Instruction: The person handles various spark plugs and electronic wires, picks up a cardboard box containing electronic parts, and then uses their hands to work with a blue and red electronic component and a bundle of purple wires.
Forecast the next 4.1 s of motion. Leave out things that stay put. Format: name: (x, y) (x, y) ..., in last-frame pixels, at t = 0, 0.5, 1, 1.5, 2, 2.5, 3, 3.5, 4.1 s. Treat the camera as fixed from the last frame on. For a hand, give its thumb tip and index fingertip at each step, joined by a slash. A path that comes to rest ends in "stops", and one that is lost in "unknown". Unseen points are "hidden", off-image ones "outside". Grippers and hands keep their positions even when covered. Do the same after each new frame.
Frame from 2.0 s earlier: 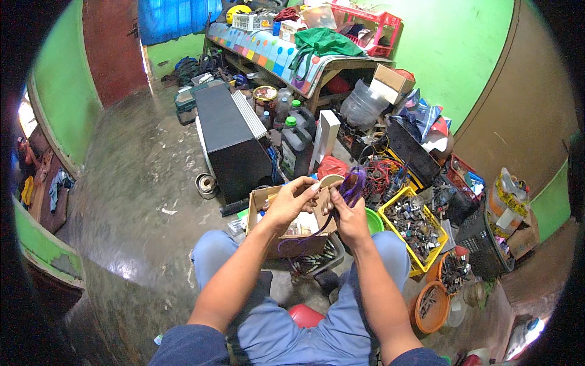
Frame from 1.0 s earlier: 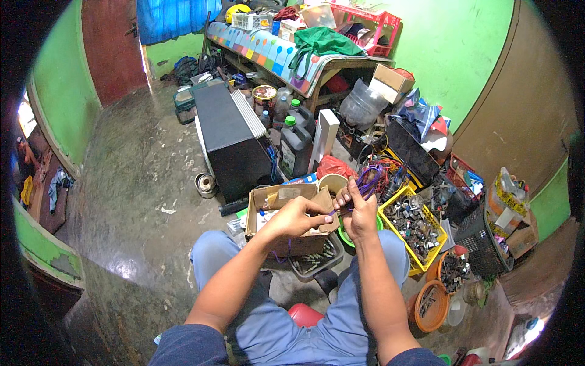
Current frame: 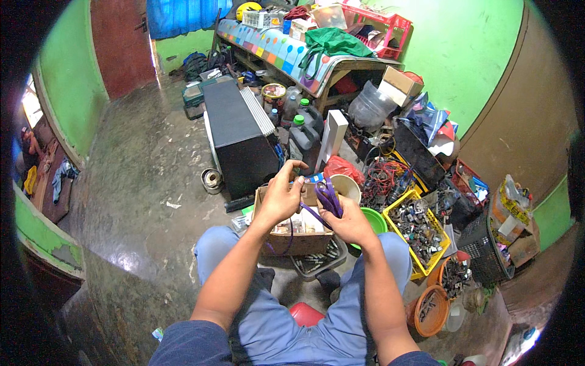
coiled purple wire bundle: (329, 200) (318, 210) (328, 216) (327, 215) (352, 187) (339, 192) (337, 195) (341, 196) (358, 191)
left hand: (301, 178)/(304, 168) (309, 179)/(308, 174) (329, 195)/(321, 191) (329, 195)/(322, 193) (325, 192)/(326, 192) (321, 192)/(327, 187) (324, 193)/(324, 188) (328, 194)/(328, 186) (336, 206)/(333, 205)
right hand: (322, 212)/(324, 205) (313, 230)/(314, 218) (328, 226)/(328, 212) (324, 223)/(329, 208) (342, 192)/(340, 193) (332, 194)/(325, 197) (321, 205)/(324, 197) (323, 208)/(324, 201) (348, 186)/(348, 183)

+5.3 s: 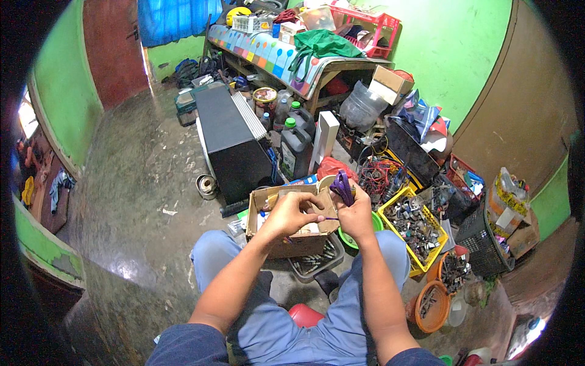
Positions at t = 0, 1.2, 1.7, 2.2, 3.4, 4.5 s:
coiled purple wire bundle: (343, 189) (327, 207) (322, 216) (331, 202) (347, 191) (357, 191)
left hand: (321, 219)/(319, 210) (310, 206)/(299, 190) (309, 207)/(301, 194) (305, 183)/(306, 182) (326, 209)/(330, 182) (318, 199)/(309, 183)
right hand: (334, 195)/(334, 188) (320, 209)/(314, 210) (314, 232)/(312, 227) (320, 206)/(317, 204) (336, 188)/(335, 187) (351, 180)/(349, 192)

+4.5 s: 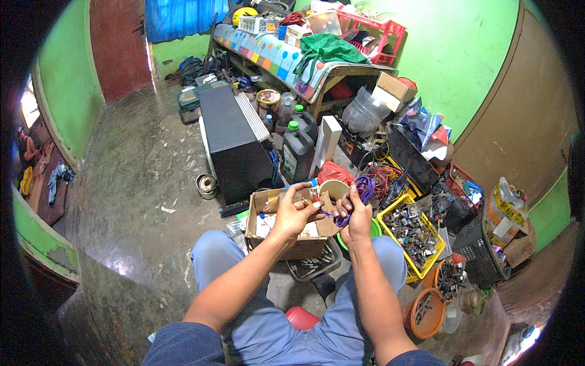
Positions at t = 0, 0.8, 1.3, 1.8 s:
coiled purple wire bundle: (358, 197) (353, 198) (342, 202) (327, 189)
left hand: (320, 203)/(312, 187) (329, 211)/(330, 189) (331, 213)/(329, 200) (316, 201)/(315, 193)
right hand: (353, 185)/(351, 197) (351, 187)/(345, 192) (357, 185)/(340, 186) (318, 185)/(315, 185)

